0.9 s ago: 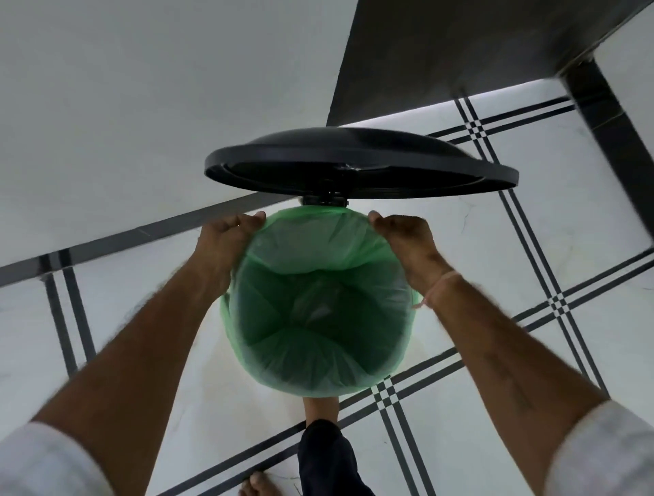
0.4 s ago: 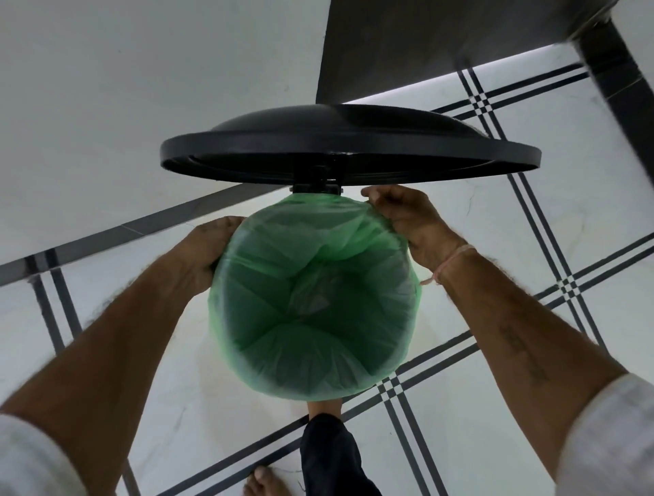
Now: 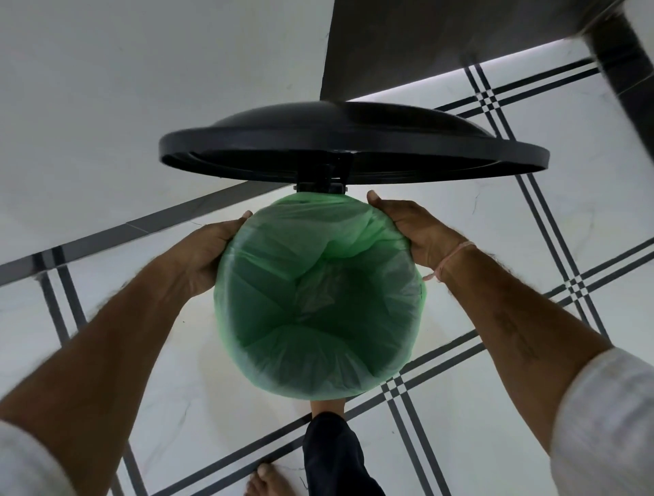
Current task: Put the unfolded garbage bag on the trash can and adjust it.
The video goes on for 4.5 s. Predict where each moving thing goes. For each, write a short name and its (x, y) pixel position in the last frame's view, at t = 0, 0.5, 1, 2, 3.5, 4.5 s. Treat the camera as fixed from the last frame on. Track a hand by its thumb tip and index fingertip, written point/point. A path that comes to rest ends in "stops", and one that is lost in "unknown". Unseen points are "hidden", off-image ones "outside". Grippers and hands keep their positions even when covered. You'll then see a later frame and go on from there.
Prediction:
left hand: (253, 214)/(269, 233) (243, 216)/(262, 237) (275, 192)/(283, 202) (235, 240)/(253, 239) (231, 318)/(228, 314) (261, 360)/(272, 349)
right hand: (366, 195)/(360, 219) (377, 214)/(370, 231) (357, 197)/(351, 207) (404, 234)/(390, 242) (416, 280)/(410, 293) (412, 334)/(388, 330)

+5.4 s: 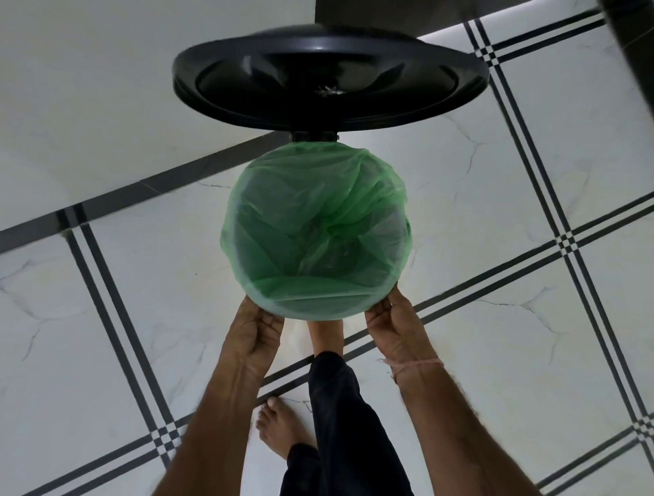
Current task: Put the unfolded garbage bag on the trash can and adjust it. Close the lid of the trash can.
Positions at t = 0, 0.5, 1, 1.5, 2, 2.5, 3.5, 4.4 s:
black trash can lid: (329, 79) (329, 79) (329, 79) (329, 79) (329, 79) (329, 79) (329, 79) (320, 232)
left hand: (271, 290)/(275, 283) (240, 271)/(253, 271) (249, 256)/(243, 261) (227, 255)/(247, 260) (264, 300)/(285, 296) (254, 296)/(274, 291) (114, 82)/(134, 103) (307, 268)/(236, 227)
right hand: (377, 279)/(373, 277) (403, 268)/(381, 270) (396, 247)/(385, 252) (402, 248)/(389, 251) (391, 283)/(365, 284) (398, 274)/(372, 270) (517, 63)/(482, 61) (341, 264)/(376, 212)

